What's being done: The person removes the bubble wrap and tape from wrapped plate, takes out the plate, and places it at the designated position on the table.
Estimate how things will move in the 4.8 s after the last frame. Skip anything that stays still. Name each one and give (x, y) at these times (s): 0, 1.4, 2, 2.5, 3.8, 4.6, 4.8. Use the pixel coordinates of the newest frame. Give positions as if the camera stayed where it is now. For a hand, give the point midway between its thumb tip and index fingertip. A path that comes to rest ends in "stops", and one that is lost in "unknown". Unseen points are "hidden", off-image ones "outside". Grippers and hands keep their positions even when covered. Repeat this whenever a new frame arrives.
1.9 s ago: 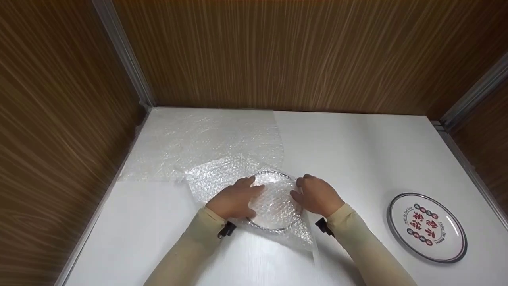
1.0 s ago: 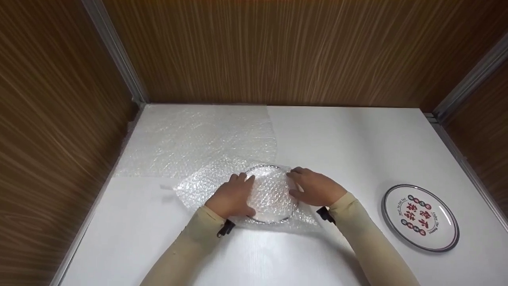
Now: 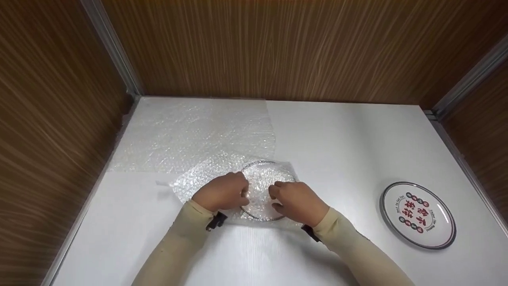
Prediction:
left hand: (248, 200) (272, 192) (272, 192) (268, 188) (261, 192) (254, 197) (254, 197)
right hand: (279, 201) (284, 198) (283, 198) (292, 190) (318, 150) (328, 155) (328, 162)

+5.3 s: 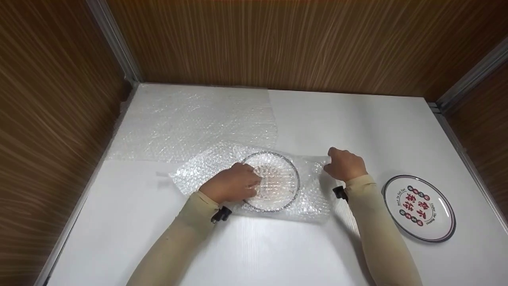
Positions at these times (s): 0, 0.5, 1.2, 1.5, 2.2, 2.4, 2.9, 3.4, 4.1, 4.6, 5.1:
white plate with orange sunburst pattern: (269, 182) (269, 182) (269, 182) (268, 181) (267, 182) (267, 182) (270, 181) (272, 181) (272, 180) (275, 174) (276, 170)
clear bubble wrap sheet with tape: (263, 182) (264, 182) (265, 181) (265, 181) (265, 181) (265, 181) (268, 180) (271, 180) (271, 178) (275, 174) (276, 173)
left hand: (258, 190) (261, 191) (262, 192) (262, 193) (253, 200) (253, 199) (254, 198) (260, 194) (251, 208) (254, 196) (256, 185)
right hand: (333, 159) (333, 159) (305, 161) (285, 182) (288, 196) (290, 195) (293, 192) (288, 194) (288, 193) (285, 189) (286, 187)

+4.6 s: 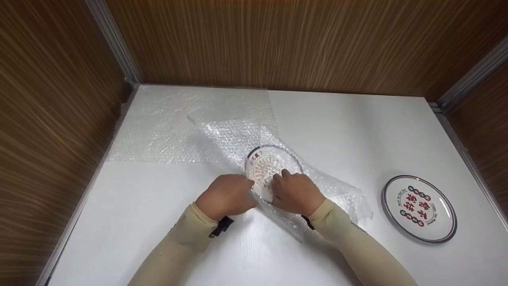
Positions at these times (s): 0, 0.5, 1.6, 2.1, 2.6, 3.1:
left hand: (254, 197) (256, 186) (259, 191) (266, 189) (265, 189) (262, 190)
right hand: (285, 190) (286, 187) (282, 180) (281, 182) (286, 181) (288, 172)

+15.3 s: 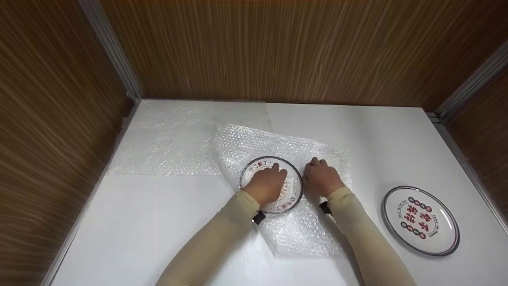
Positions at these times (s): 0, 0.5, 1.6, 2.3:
left hand: (283, 180) (276, 187) (270, 194) (266, 191)

